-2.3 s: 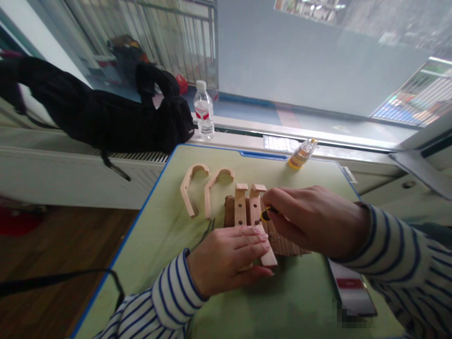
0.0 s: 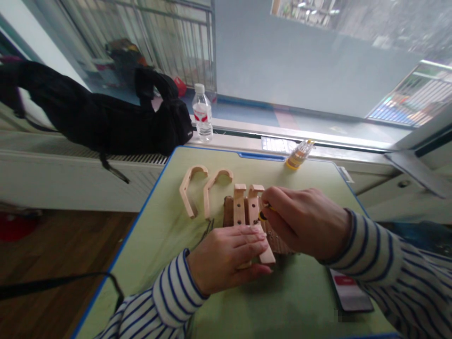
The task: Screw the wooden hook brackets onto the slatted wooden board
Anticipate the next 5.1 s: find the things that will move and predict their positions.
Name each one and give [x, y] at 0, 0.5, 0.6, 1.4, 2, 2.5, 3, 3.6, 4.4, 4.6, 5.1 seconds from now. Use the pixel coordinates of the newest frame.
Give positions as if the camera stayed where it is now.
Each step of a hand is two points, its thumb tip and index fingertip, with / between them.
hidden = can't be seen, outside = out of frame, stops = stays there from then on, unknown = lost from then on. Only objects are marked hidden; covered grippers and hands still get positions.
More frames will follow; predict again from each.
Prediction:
left hand: [270, 275]/[270, 251] [270, 275]/[270, 250] [270, 274]/[271, 250] [270, 274]/[270, 249] [269, 275]/[269, 250] [269, 276]/[270, 250] [270, 277]/[272, 252] [270, 286]/[275, 260] [268, 277]/[277, 256] [269, 275]/[279, 251] [268, 275]/[271, 245]
right hand: [266, 214]/[268, 211] [268, 213]/[263, 203] [268, 214]/[266, 207] [269, 214]/[269, 212] [271, 218]/[266, 208] [270, 220]/[268, 215] [270, 216]/[271, 210] [265, 215]/[266, 207] [267, 210]/[261, 199] [268, 212]/[263, 200] [271, 210]/[268, 198]

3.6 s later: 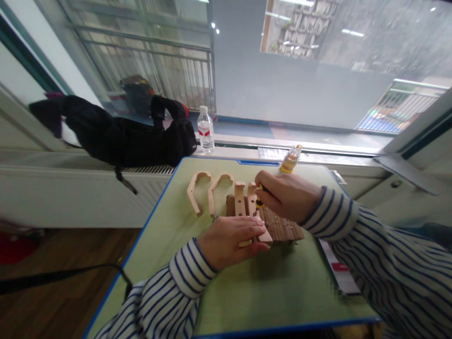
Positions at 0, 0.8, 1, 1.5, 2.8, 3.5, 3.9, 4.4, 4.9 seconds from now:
left hand: [266, 251]/[270, 233] [265, 248]/[271, 230] [266, 247]/[272, 226] [264, 243]/[265, 219] [262, 241]/[264, 220] stops
right hand: [258, 192]/[259, 190] [259, 188]/[256, 184] [260, 189]/[257, 185] [263, 190]/[261, 184] [266, 195]/[262, 188] [262, 195]/[260, 192] [260, 194]/[262, 192] [259, 197]/[252, 186] [264, 196]/[249, 184]

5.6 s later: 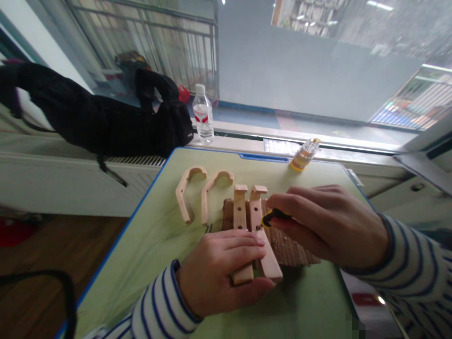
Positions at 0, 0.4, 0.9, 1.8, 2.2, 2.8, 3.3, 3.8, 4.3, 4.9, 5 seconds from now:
right hand: [276, 225]/[269, 209] [274, 225]/[270, 211] [286, 226]/[266, 205] [277, 227]/[263, 204] [277, 226]/[268, 206] [283, 230]/[266, 206] [278, 227]/[265, 213] [277, 224]/[265, 203] [280, 221]/[265, 196] [275, 222]/[265, 200] [276, 221]/[265, 196]

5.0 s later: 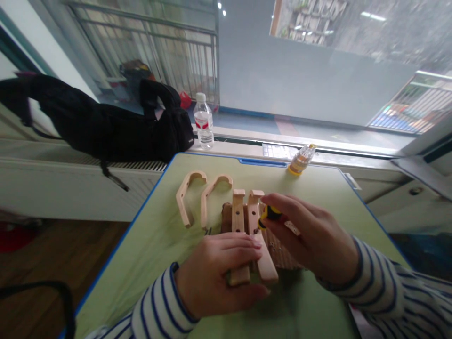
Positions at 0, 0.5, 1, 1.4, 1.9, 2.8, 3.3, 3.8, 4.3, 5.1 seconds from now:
yellow and black screwdriver: [268, 215] [273, 210] [275, 209] [269, 215] [268, 215] [272, 216] [271, 215] [274, 217] stops
left hand: [266, 297]/[270, 257] [266, 227]/[269, 214] [269, 228]/[270, 217] [268, 228]/[269, 219] [267, 228]/[271, 217] [268, 228]/[273, 217] [269, 229]/[271, 210] [269, 229]/[271, 216] [268, 230]/[274, 216] [269, 234]/[270, 216]
right hand: [270, 225]/[260, 201] [273, 223]/[264, 205] [274, 225]/[266, 200] [276, 219]/[261, 210] [271, 219]/[261, 205] [285, 219]/[269, 208] [278, 218]/[267, 208] [284, 226]/[265, 218] [285, 227]/[266, 216] [286, 234]/[266, 218]

